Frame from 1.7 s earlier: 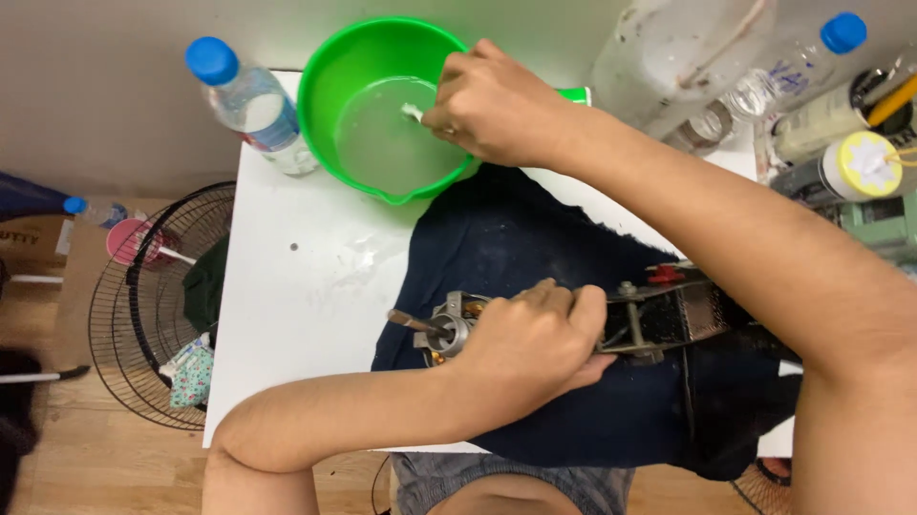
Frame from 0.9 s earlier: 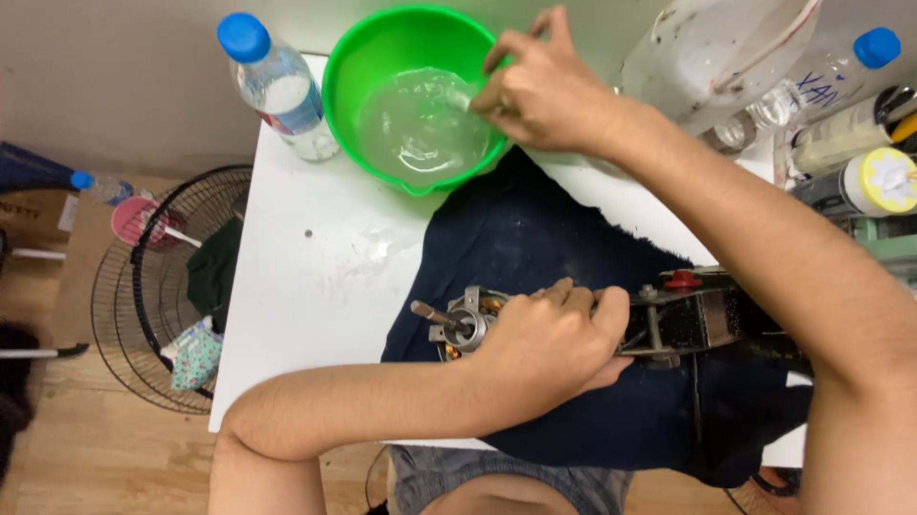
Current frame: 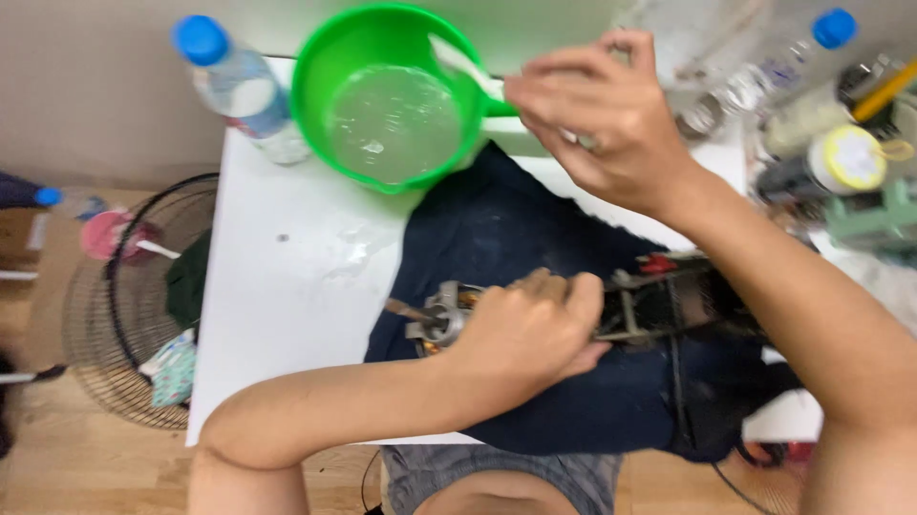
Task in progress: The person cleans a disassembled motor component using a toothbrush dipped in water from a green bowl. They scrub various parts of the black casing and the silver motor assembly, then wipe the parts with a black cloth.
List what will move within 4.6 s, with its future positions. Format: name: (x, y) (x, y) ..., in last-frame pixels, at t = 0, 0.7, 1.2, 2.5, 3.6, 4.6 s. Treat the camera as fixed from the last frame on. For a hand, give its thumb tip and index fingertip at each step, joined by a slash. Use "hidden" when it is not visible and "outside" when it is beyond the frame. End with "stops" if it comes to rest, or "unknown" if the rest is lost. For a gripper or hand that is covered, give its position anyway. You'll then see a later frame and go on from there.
white toothbrush: (496, 89) (779, 330) (687, 330) (791, 317) (700, 298) (753, 327)
left hand: (595, 349)/(568, 305) (589, 337)/(561, 315) (592, 332)/(562, 311) (595, 334)/(564, 311) (593, 322)/(572, 294) (595, 332)/(570, 301)
right hand: (522, 119)/(504, 114) (804, 350)/(779, 337) (720, 384)/(706, 370) (782, 330)/(756, 316) (711, 318)/(695, 301) (741, 331)/(722, 323)

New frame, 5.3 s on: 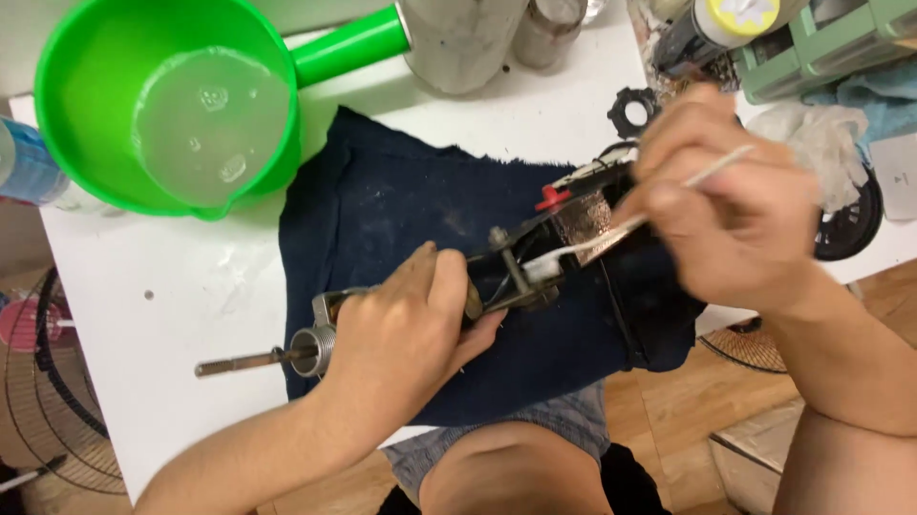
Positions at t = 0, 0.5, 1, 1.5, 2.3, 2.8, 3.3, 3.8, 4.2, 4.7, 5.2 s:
white toothbrush: (640, 217) (674, 259) (629, 252) (578, 244) (560, 276) (597, 290) (558, 310) (616, 265) (623, 251) (646, 214) (604, 252)
right hand: (618, 206)/(603, 229) (698, 235)/(640, 253) (653, 247)/(607, 262) (612, 231)/(579, 242) (588, 262)/(572, 275) (568, 296)/(555, 302) (543, 325)/(539, 318) (659, 239)/(620, 264) (657, 229)/(613, 250) (667, 211)/(627, 238) (658, 206)/(618, 232)

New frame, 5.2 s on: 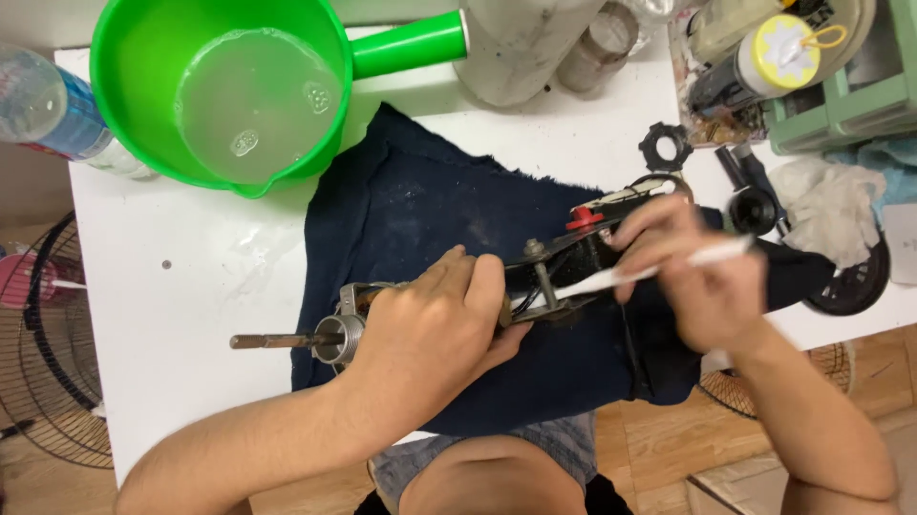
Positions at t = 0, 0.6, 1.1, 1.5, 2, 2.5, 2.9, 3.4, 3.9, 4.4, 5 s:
white toothbrush: (638, 272) (713, 243) (715, 267) (722, 253) (683, 287) (721, 270) (748, 271) (605, 254) (623, 279) (715, 277) (669, 267)
right hand: (700, 233)/(652, 254) (755, 245)/(701, 245) (725, 274)/(677, 268) (727, 238)/(690, 250) (719, 305)/(662, 297) (736, 285)/(685, 277) (808, 280)/(726, 274) (652, 284)/(623, 261) (634, 274)/(621, 274) (712, 272)/(674, 285) (719, 260)/(673, 266)

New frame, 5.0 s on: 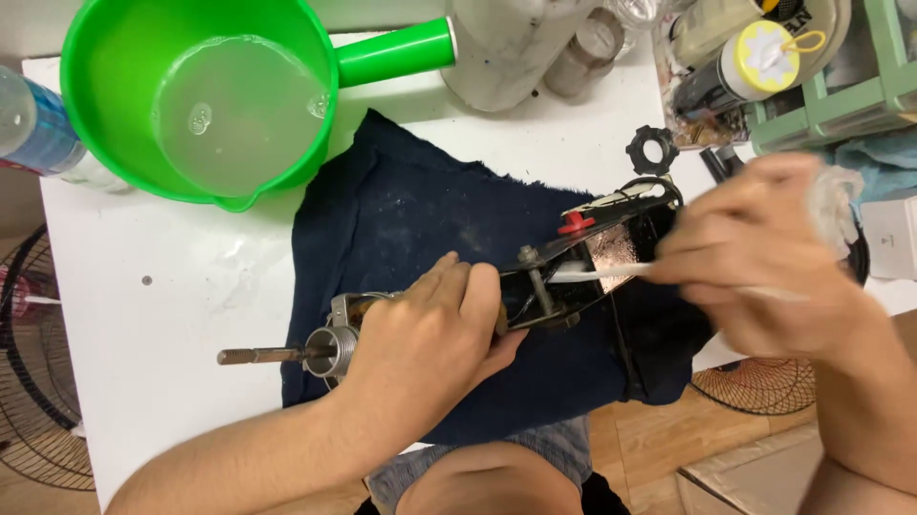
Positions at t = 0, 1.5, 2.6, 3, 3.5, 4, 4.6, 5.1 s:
white toothbrush: (666, 273) (393, 41) (665, 255) (576, 228) (608, 269) (571, 276) (658, 236) (668, 263)
left hand: (514, 320)/(471, 309) (511, 330)/(467, 309) (516, 312)/(468, 311) (529, 316)/(467, 296) (521, 319)/(472, 262) (521, 316)/(482, 238) (518, 320)/(489, 229) (526, 307)/(488, 230)
right hand: (716, 266)/(669, 272) (392, 23)/(379, 19) (663, 274)/(649, 272) (584, 210)/(570, 206) (597, 283)/(598, 290) (592, 281)/(586, 275) (685, 236)/(661, 234) (683, 235)/(658, 213)

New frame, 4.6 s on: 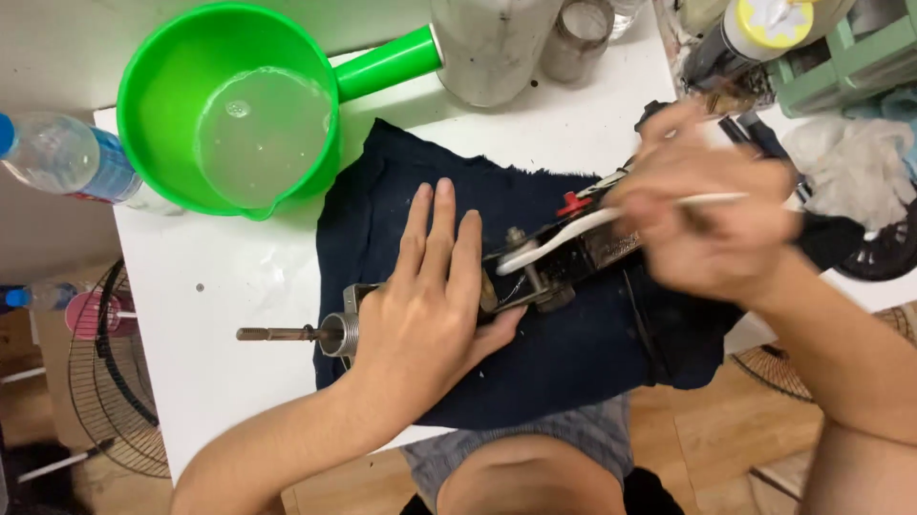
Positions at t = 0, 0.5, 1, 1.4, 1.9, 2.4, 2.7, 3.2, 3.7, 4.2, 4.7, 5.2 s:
white toothbrush: (616, 213) (647, 241) (663, 231) (638, 254) (544, 264) (654, 210) (661, 226) (662, 225) (694, 219) (639, 227) (681, 171) (608, 224)
right hand: (634, 209)/(625, 212) (657, 212)/(634, 194) (666, 210)/(641, 196) (646, 229)/(627, 210) (513, 240)/(537, 255) (663, 176)/(649, 189) (646, 214)/(643, 224) (648, 228)/(634, 249) (719, 196)/(711, 213) (684, 214)/(668, 232) (682, 145)/(661, 176) (583, 231)/(583, 223)

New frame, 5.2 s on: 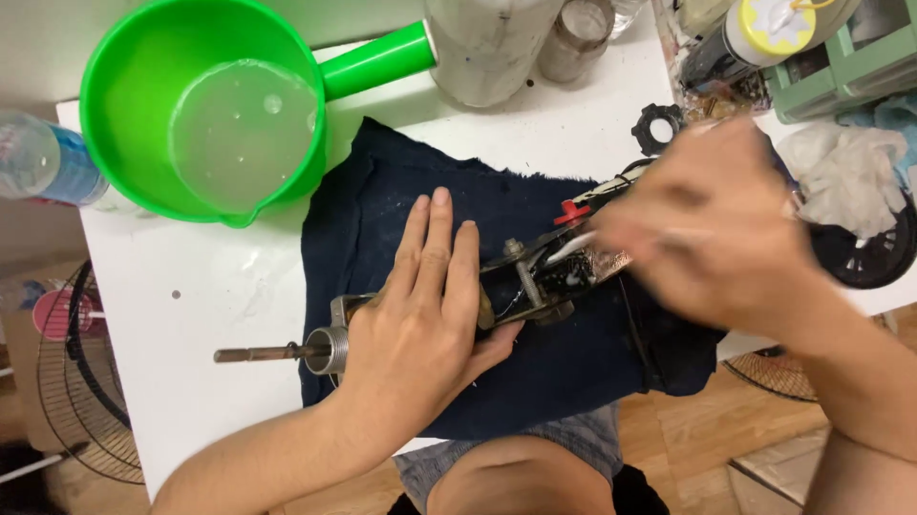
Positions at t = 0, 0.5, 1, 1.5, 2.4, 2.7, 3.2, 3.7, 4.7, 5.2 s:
white toothbrush: (616, 235) (604, 275) (652, 252) (670, 179) (553, 246) (637, 170) (710, 300) (695, 409) (705, 452) (678, 501)
fan motor assembly with black casing: (502, 290) (504, 292) (502, 289) (504, 291) (501, 295) (503, 299) (524, 324) (559, 332) (556, 340) (544, 353)
left hand: (511, 312)/(469, 228) (513, 315)/(465, 228) (512, 308)/(463, 229) (509, 313)/(467, 230) (509, 315)/(468, 229) (510, 316)/(469, 232) (526, 340)/(483, 308) (549, 382)/(528, 339) (554, 390)/(524, 345) (523, 379)/(518, 355)
right hand: (590, 241)/(589, 232) (610, 243)/(584, 262) (673, 263)/(633, 265) (677, 166)/(645, 178) (524, 223)/(557, 249) (627, 155)/(611, 174) (713, 289)/(705, 318) (717, 450)/(695, 417) (775, 477)/(734, 441) outside

